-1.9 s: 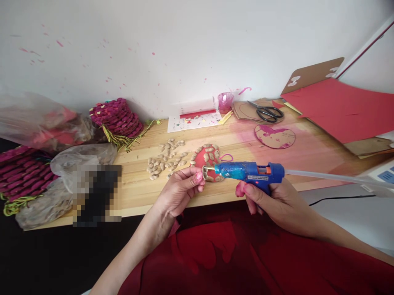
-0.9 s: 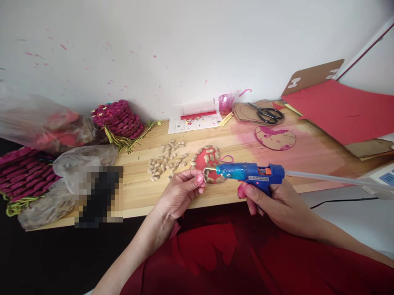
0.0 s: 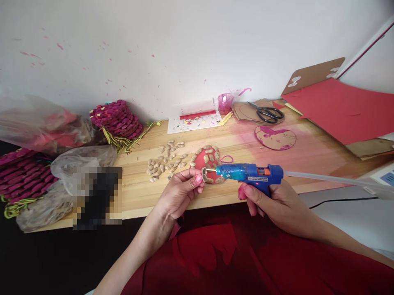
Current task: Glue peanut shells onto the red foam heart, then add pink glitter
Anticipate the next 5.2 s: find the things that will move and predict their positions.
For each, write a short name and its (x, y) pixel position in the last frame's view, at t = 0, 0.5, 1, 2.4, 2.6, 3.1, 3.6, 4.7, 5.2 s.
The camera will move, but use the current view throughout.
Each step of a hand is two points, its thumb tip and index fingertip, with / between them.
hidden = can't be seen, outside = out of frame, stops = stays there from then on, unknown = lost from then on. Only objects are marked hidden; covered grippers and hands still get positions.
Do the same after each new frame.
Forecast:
blue hot glue gun: (254, 175) (254, 177) (254, 182) (255, 180) (254, 181) (256, 178) (259, 166) (249, 153) (250, 153)
peanut shell: (204, 174) (202, 172) (202, 170) (203, 169) (203, 168) (204, 168) (207, 166) hidden hidden
left hand: (205, 177)/(202, 179) (203, 175)/(200, 176) (202, 173)/(198, 174) (202, 173)/(199, 173) (202, 172)/(199, 173) (204, 171)/(200, 173) (208, 168)/(204, 170) (213, 173)/(217, 177) (212, 173)/(216, 177)
right hand: (243, 186)/(248, 205) (242, 188)/(253, 211) (242, 193)/(250, 210) (243, 191)/(252, 208) (243, 192)/(252, 209) (243, 189)/(253, 207) (247, 175)/(247, 188) (240, 161)/(229, 163) (241, 161)/(230, 163)

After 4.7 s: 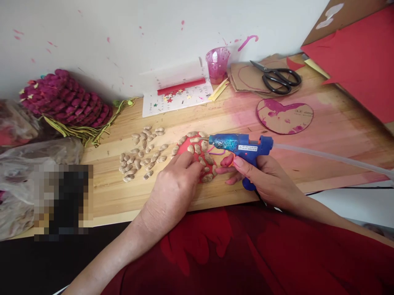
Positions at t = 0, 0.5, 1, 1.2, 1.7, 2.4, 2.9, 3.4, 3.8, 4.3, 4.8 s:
left hand: (197, 171)/(203, 175) (196, 171)/(202, 175) (197, 170)/(201, 174) (195, 169)/(201, 170) (187, 187)/(205, 172) (197, 186)/(208, 171) (205, 185)/(209, 171) (204, 186)/(210, 172) (181, 186)/(200, 169) (192, 186)/(207, 172) (203, 184)/(206, 173)
right hand: (231, 159)/(218, 158) (231, 160)/(218, 159) (231, 160)/(218, 159) (231, 159)/(219, 161) (231, 159)/(223, 164) (232, 160)/(224, 166) stops

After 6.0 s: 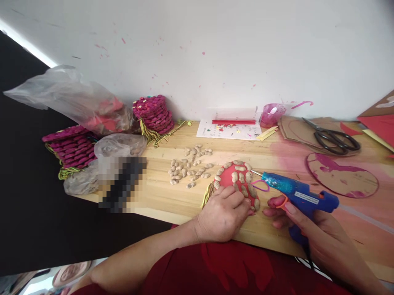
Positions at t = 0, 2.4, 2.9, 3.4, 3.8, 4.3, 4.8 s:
left hand: (253, 210)/(245, 208) (252, 211)/(246, 205) (257, 218)/(246, 206) stops

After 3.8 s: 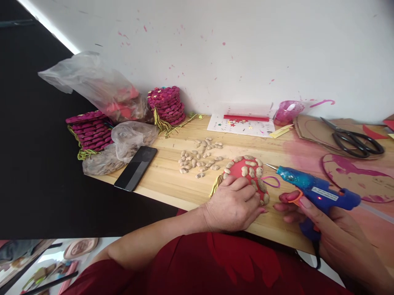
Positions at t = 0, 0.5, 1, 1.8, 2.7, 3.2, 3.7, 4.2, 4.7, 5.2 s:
blue hot glue gun: (319, 191) (319, 191) (319, 192) (321, 189) (343, 185) (343, 188) (341, 188) stops
right hand: (293, 198)/(287, 200) (293, 199)/(287, 200) (294, 199)/(286, 201) (295, 198)/(288, 198) (329, 191)/(310, 193) (318, 194)/(307, 191) (311, 192)/(304, 191) (310, 194)/(304, 193) (307, 194)/(304, 192) (311, 196)/(307, 200)

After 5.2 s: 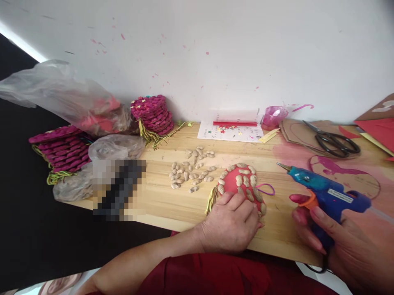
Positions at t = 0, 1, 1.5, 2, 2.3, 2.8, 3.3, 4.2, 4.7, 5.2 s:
blue hot glue gun: (331, 192) hidden hidden hidden (327, 189) (326, 189) (328, 192) (322, 189) stops

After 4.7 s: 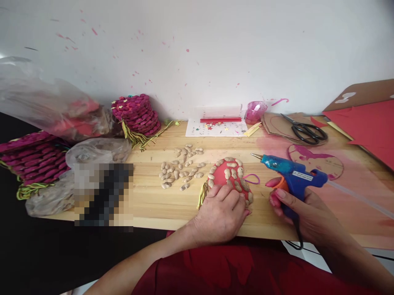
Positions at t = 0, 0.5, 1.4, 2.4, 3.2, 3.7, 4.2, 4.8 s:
blue hot glue gun: (297, 174) (296, 174) (295, 174) (295, 173) (326, 184) (346, 158) (314, 164) (318, 209)
right hand: (272, 187)/(270, 187) (271, 188)/(269, 187) (272, 190)/(267, 187) (272, 189)/(269, 187) (332, 218)/(300, 205) (381, 189)/(311, 182) (306, 187)/(283, 181) (341, 257)/(303, 236)

